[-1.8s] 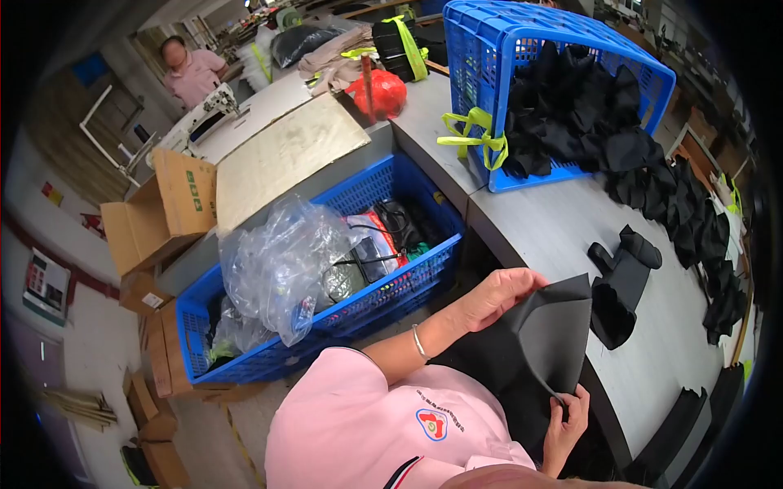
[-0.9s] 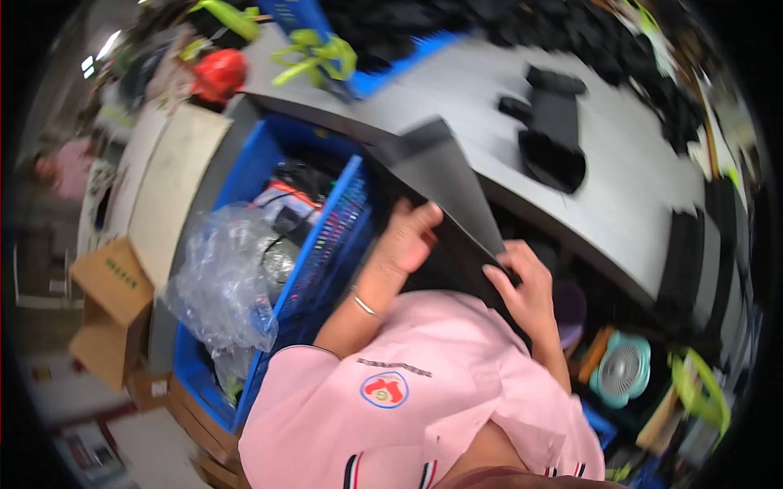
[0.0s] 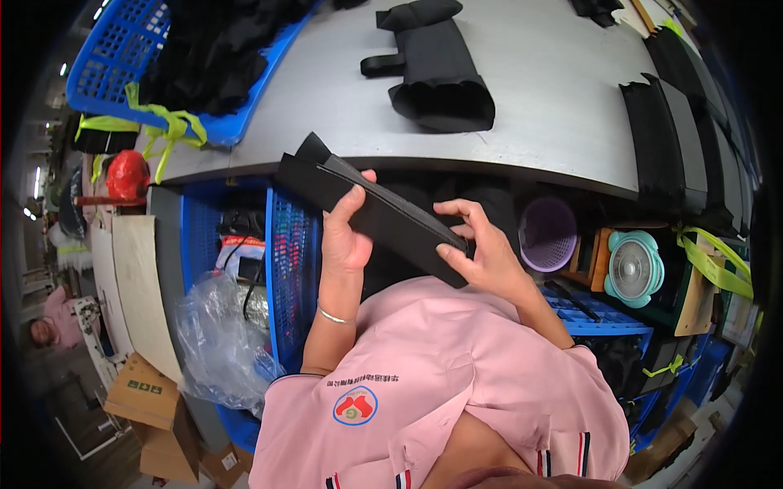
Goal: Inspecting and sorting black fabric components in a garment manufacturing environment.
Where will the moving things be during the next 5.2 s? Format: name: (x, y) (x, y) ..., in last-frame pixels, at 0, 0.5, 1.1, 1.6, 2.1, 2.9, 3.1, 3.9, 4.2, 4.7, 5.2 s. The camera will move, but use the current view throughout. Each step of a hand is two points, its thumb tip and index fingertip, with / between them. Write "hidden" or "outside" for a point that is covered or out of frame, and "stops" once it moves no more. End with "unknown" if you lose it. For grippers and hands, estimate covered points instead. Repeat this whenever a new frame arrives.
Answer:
black and grey stiff panel: (377, 210) (482, 163) (467, 167) (481, 182) (479, 191) hidden hidden hidden hidden hidden hidden
black fabric sleeve with loop: (436, 67) (436, 55) (449, 76) (489, 103) (489, 109) (470, 97) (459, 103) (455, 93) (435, 99) (444, 131) (441, 177)
left hand: (358, 191)/(356, 174) (427, 113)/(424, 97) (448, 153)/(486, 127) (462, 194)/(446, 125) (449, 186)/(471, 145) (413, 165)/(410, 146) (396, 165)/(401, 157) (445, 178)/(450, 188) (403, 154)/(392, 129) (389, 171)/(390, 155) (400, 181)/(399, 157)
right hand: (443, 246)/(446, 223) (508, 212)/(511, 188) (487, 187)/(479, 149) (507, 124)/(495, 113) (506, 143)/(493, 124) (463, 141)/(471, 116) (447, 163)/(447, 148) (434, 153)/(434, 141) (423, 171)/(422, 164) (432, 202)/(433, 191) (501, 187)/(507, 172)

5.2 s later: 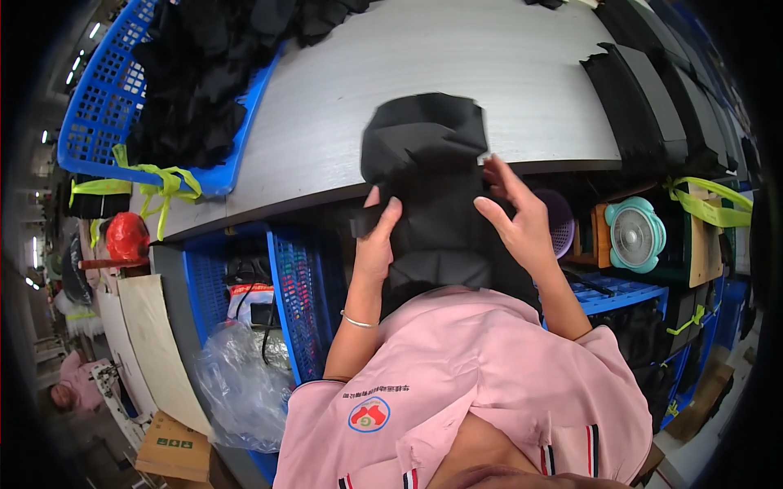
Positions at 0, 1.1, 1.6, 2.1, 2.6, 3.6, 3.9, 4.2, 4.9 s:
black fabric sleeve with loop: (431, 189) (396, 233) (390, 227) (414, 209) (579, 287) hidden hidden hidden hidden
black fabric sleeve with loop: hidden hidden hidden hidden hidden hidden hidden (325, 13) (407, 100)
left hand: (392, 201)/(388, 178) (345, 238)/(340, 223) (344, 233)/(345, 216) (371, 201)/(377, 184) (528, 279)/(547, 220) (577, 315)/(596, 316) (415, 109)/(414, 89) (334, 50)/(326, 41) (418, 136)/(426, 125)
right hand: (488, 186)/(491, 171) (564, 184)/(557, 191) (453, 186)/(458, 196) (453, 213)/(448, 191) (618, 290)/(616, 277) (569, 335)/(599, 334) (579, 311)/(587, 318) (538, 252)/(545, 245) (453, 128)/(447, 114)

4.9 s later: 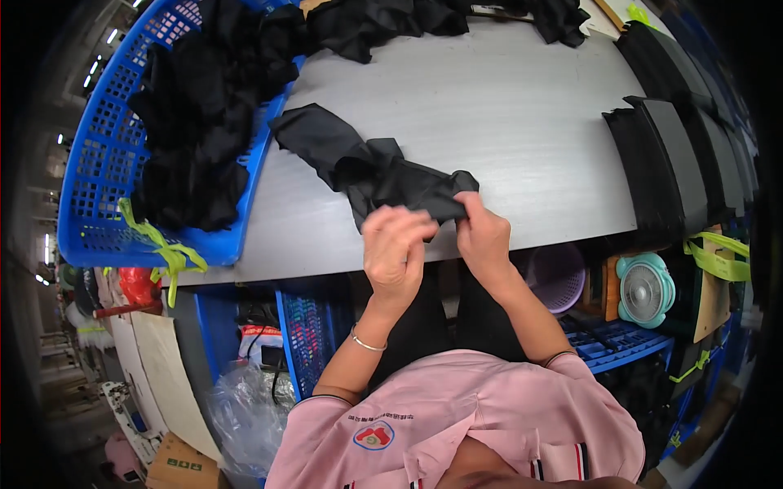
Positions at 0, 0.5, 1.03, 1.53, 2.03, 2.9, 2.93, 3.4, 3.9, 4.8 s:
black fabric sleeve with loop: (410, 189) (474, 207) (488, 212) (531, 273) (515, 276) (470, 309) (460, 318) (487, 342) (448, 344) (468, 302)
left hand: (420, 234)/(427, 227) (472, 243)/(470, 233) (490, 243)/(485, 237) (534, 344)/(526, 347) (476, 273)/(476, 271) (434, 266)/(434, 269) (426, 262)/(429, 266) (469, 333)/(486, 321) (527, 227)/(510, 216) (441, 316)/(446, 286)
right hand: (459, 215)/(452, 203) (498, 246)/(498, 255) (499, 273)/(502, 266) (488, 242)/(489, 243) (477, 253)/(478, 246) (505, 281)/(499, 266) (501, 291)/(495, 277) (433, 280)/(445, 296) (399, 332)/(403, 328) (529, 213)/(506, 211)

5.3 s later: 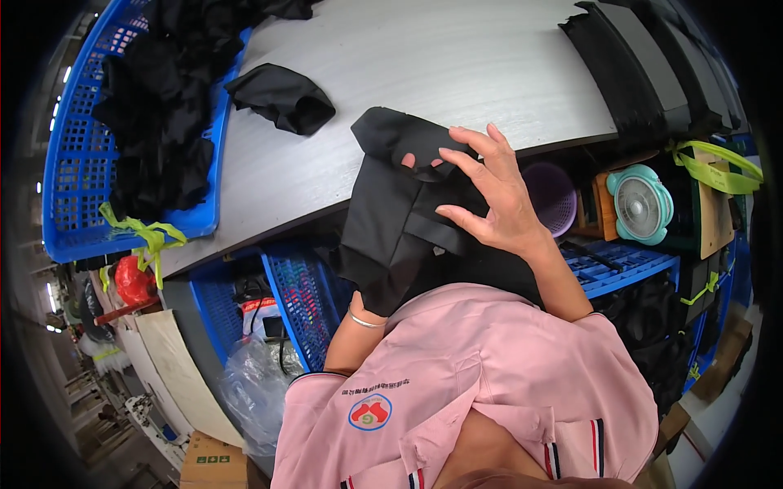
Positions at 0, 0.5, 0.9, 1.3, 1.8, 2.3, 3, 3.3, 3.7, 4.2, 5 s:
black fabric sleeve with loop: (401, 205) (379, 168) (408, 114) (419, 105) (412, 102) (426, 85) (409, 83) (392, 81) (382, 79) stops
black and grey stiff panel: hidden hidden hidden hidden hidden hidden (641, 47) (641, 47) (641, 43) (587, 73) (434, 220)
left hand: (418, 204)/(414, 162) (370, 191)/(368, 170) (390, 208)/(383, 187) (388, 126)/(409, 133) (437, 170)/(436, 155) (410, 127)/(399, 119) (404, 131)/(396, 99) (372, 94)/(365, 93) (361, 118)/(342, 104) (433, 181)/(450, 167) (444, 201)/(460, 177)
right hand: (451, 205)/(449, 155) (476, 143)/(479, 144) (501, 116)/(500, 107) (425, 159)/(440, 154) (435, 155)/(448, 138) (501, 112)/(503, 101) (484, 129)/(471, 102) (528, 100)/(537, 75) (643, 76)/(655, 74) (581, 127)/(583, 120) (483, 241)/(495, 225)

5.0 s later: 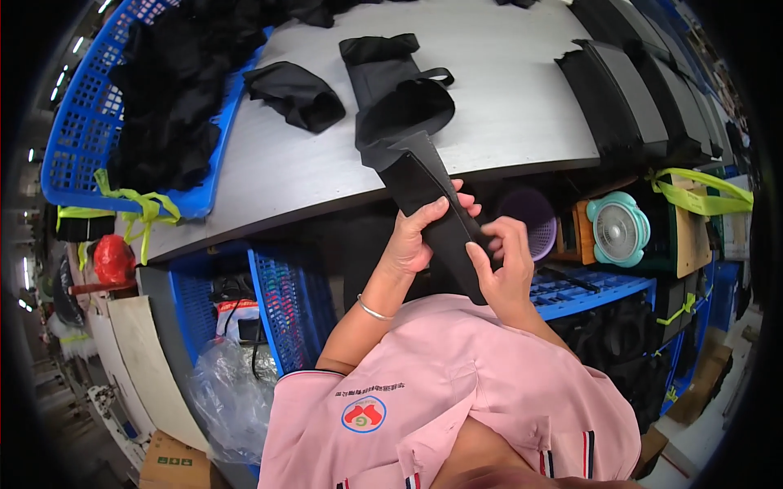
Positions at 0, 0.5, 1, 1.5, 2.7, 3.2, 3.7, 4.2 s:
black fabric sleeve with loop: (394, 92) (394, 92) (394, 92) (388, 84) (472, 122) (475, 121) (465, 125) (469, 131)
black and grey stiff panel: (434, 210) (449, 217) (449, 221) (432, 137) (474, 212) (480, 200) (483, 197) (485, 209)
left hand: (442, 199)/(455, 181) (396, 185)/(406, 178) (411, 229)/(404, 218) (367, 137)/(366, 130) (435, 218)/(439, 167) (443, 193)/(457, 145) (454, 196)/(466, 148) (452, 202)/(470, 158)
right hand: (475, 239)/(486, 224) (489, 245)/(489, 227) (524, 237)/(509, 215) (469, 198)/(471, 162) (491, 146)/(479, 137) (496, 147)/(472, 136) (491, 156)/(467, 144) (494, 163)/(472, 149)

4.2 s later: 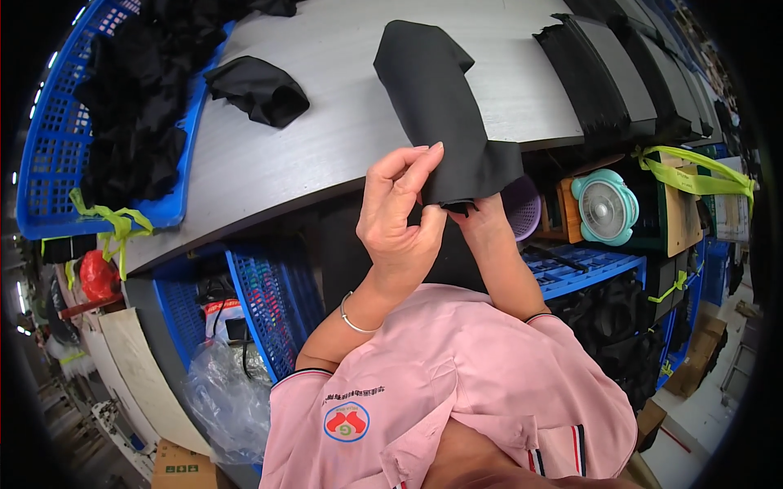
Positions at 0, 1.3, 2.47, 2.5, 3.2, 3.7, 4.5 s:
black fabric sleeve with loop: (438, 116) (419, 99) (396, 97) (394, 94) (405, 106) (369, 154) (373, 191)
left hand: (421, 195)/(437, 148) (401, 182)/(408, 183) (374, 155)/(371, 140) (387, 147)/(387, 129) (354, 139)/(343, 127) (352, 166)/(359, 152) (339, 201)/(344, 189)
right hand: (467, 149)/(443, 135) (399, 181)/(394, 163) (385, 161)/(386, 148) (386, 165)/(387, 154) (400, 170)/(404, 162) (445, 198)/(438, 186) (408, 181)/(400, 167)

